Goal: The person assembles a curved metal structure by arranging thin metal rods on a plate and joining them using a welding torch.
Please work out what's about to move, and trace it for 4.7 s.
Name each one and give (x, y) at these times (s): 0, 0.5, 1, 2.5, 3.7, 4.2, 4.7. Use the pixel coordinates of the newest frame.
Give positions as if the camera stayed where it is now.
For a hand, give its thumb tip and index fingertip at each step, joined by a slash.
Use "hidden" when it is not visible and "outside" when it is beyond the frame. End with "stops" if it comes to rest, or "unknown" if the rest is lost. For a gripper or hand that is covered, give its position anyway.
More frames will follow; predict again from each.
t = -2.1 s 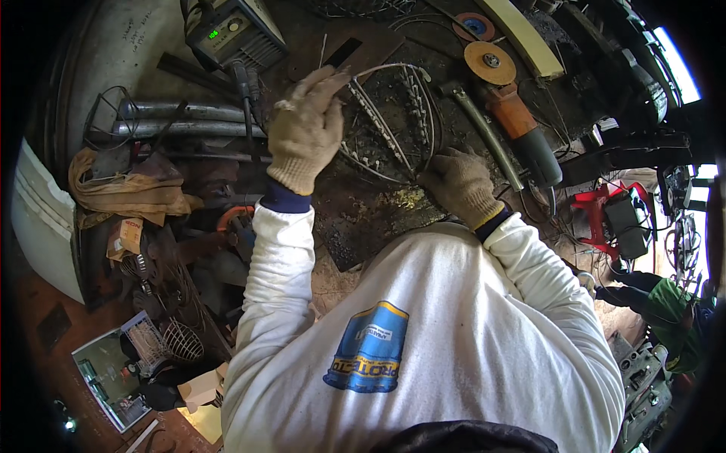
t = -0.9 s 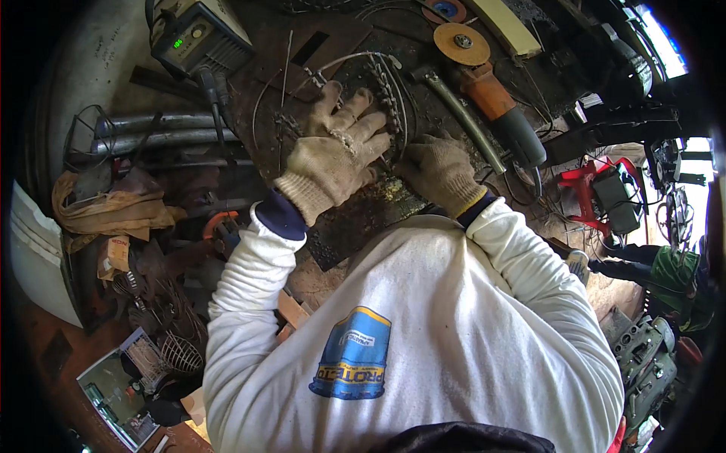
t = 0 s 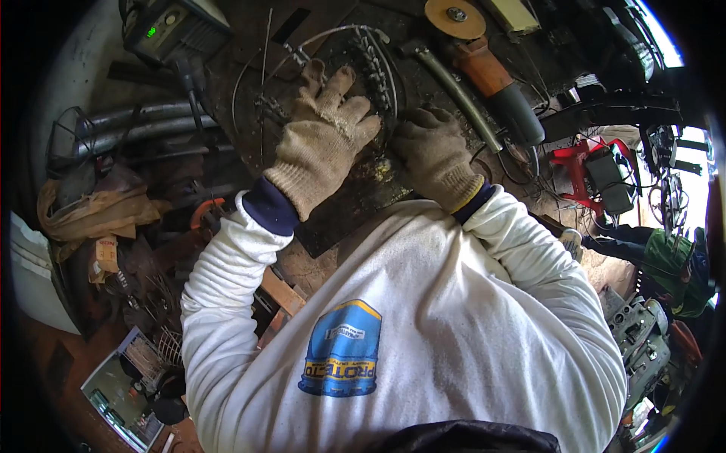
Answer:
welding electrode holder: hidden hidden (643, 98) (668, 117) (583, 224) (587, 208) (557, 232)
curved metal wire frame: (343, 91) (361, 75) (379, 80) (386, 89) stops
left hand: (351, 148)/(373, 118) (349, 152)/(369, 124) (339, 151)/(359, 123) (334, 154)/(357, 120) (548, 246)/(562, 240) (544, 172)/(548, 159) (512, 54)/(511, 55)
right hand: (396, 153)/(391, 143) (392, 160)/(392, 146) (391, 155)/(382, 139) (643, 92)/(644, 101) (545, 237)/(556, 210) (557, 217)/(581, 208) (526, 245)/(556, 232)

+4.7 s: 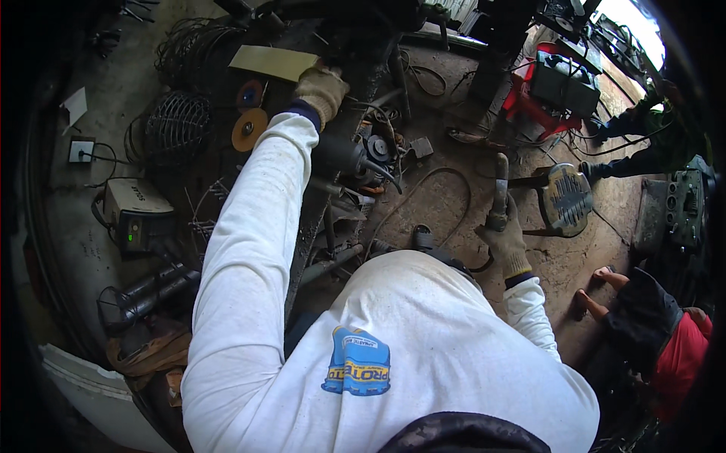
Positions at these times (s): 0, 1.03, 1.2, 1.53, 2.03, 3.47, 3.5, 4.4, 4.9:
welding electrode holder: (499, 195) (464, 176) (455, 179) (444, 180) (435, 179) (427, 192) (428, 192) (429, 205) (456, 195)
long thin welding electrode: hidden (302, 116) (295, 132) (283, 147) (272, 158) (261, 180) (261, 181) (272, 192) (349, 112)
left hand: (331, 93)/(338, 90) (201, 132)/(220, 108) (202, 152)/(214, 129) (198, 171)/(207, 148) (192, 182)/(198, 159) (194, 207)/(202, 180) (194, 210)/(202, 182) (226, 219)/(232, 197) (251, 261)/(252, 213)
right hand: (479, 229)/(507, 192) (454, 238)/(449, 177) (444, 242)/(436, 200) (443, 247)/(429, 201) (431, 245)/(421, 200) (432, 249)/(424, 207) (433, 249)/(424, 208) (445, 254)/(428, 203) (468, 234)/(455, 197)

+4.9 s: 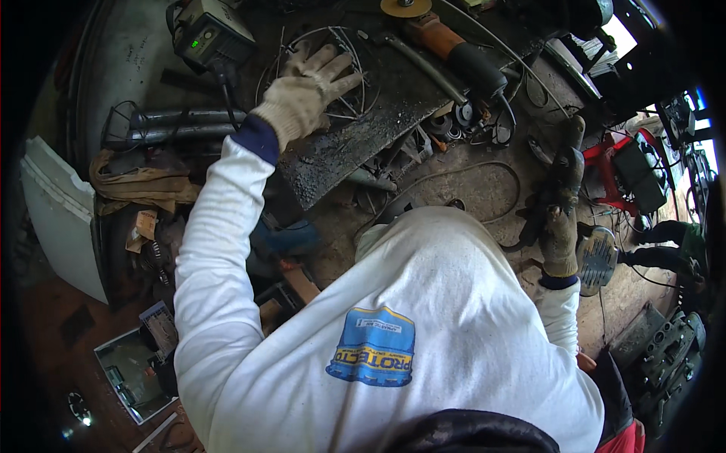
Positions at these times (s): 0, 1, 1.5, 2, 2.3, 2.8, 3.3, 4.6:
welding electrode holder: (566, 170) (480, 291) (463, 286) (455, 284) (445, 286) (448, 287) (459, 297) (451, 286)
long thin welding electrode: (510, 51) (466, 171) (443, 175) (435, 175) (427, 177) (428, 175) (448, 175) (427, 174)
left hand: (323, 118)/(360, 72) (338, 115)/(381, 66) stops
right hand: (553, 211)/(547, 178) (432, 303)/(483, 289) (414, 300)/(466, 287) (405, 298)/(459, 285) (406, 300)/(457, 287) (404, 304)/(460, 291) (412, 311)/(470, 300) (402, 310)/(458, 291)

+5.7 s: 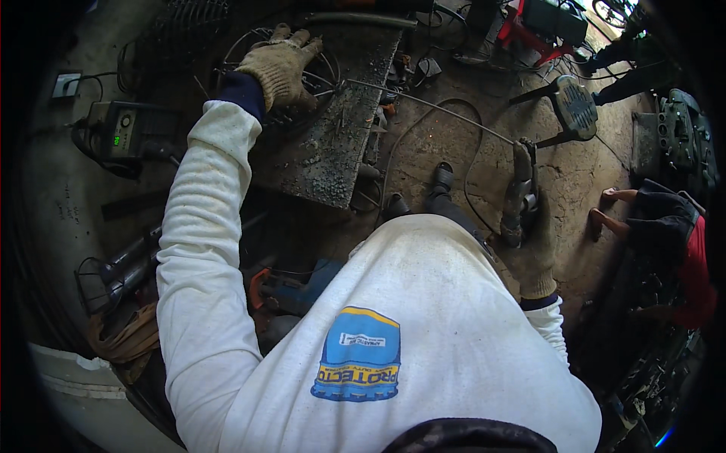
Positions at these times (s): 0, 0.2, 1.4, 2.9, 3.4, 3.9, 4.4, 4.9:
welding electrode holder: (520, 193) (515, 190) (517, 190) (509, 189) (527, 189) (514, 190) (510, 188) (506, 186)
left hand: (304, 104)/(317, 38) (305, 105)/(318, 38) (308, 101)/(315, 44) (316, 91)/(318, 38) (318, 97)/(312, 47) (309, 104)/(320, 36) (310, 103)/(320, 38) (305, 95)/(313, 41)
right hand: (493, 236)/(535, 186) (491, 234)/(533, 184) (494, 232)/(515, 188) (505, 217)/(500, 184) (487, 236)/(515, 188) (489, 235)/(532, 185) (485, 235)/(528, 183) (515, 203)/(514, 189)

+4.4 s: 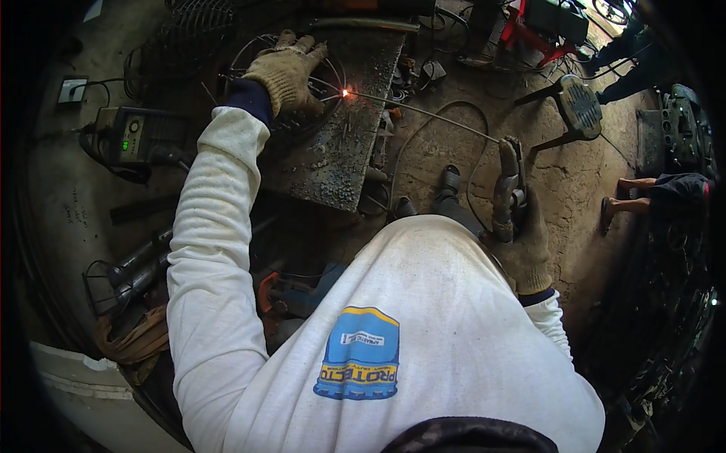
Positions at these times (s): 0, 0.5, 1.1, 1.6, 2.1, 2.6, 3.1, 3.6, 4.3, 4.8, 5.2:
welding electrode holder: (508, 188) (505, 186) (521, 185) (552, 184) (549, 180) (551, 184) (596, 147) hidden outside outside hidden
long thin welding electrode: (428, 112) (428, 114) (437, 104) (507, 66) (506, 71) (510, 71) (607, 55) hidden hidden hidden hidden
left hand: (312, 108)/(321, 44) (308, 100)/(314, 47) (313, 99)/(318, 48) (319, 106)/(320, 43) (310, 110)/(319, 46) (314, 106)/(318, 50) (313, 107)/(317, 50) (309, 121)/(312, 62) (309, 119)/(315, 63) (310, 93)/(315, 71) (227, 117)/(217, 115)
right hand: (484, 235)/(526, 183) (513, 203)/(513, 190) (493, 225)/(507, 188) (523, 211)/(549, 187) (513, 209)/(547, 184) (517, 210)/(551, 188) (585, 158)/(588, 136) outside outside outside (395, 12)/outside

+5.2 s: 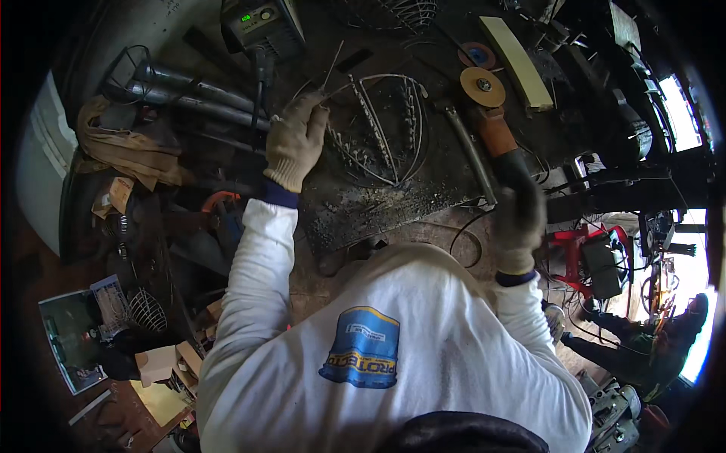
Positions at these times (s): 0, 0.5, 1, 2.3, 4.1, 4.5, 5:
left hand: (325, 107)/(322, 94) (335, 93)/(333, 90) (344, 91)/(346, 90) (322, 117)/(317, 113) (303, 127)/(289, 124) (295, 126)/(296, 127) (301, 129)/(293, 129)
right hand: (503, 186)/(522, 167) (415, 148)/(427, 139) (427, 148)/(437, 144) (430, 143)/(437, 140) (442, 195)/(447, 182) (439, 197)/(443, 185) (453, 199)/(457, 189)

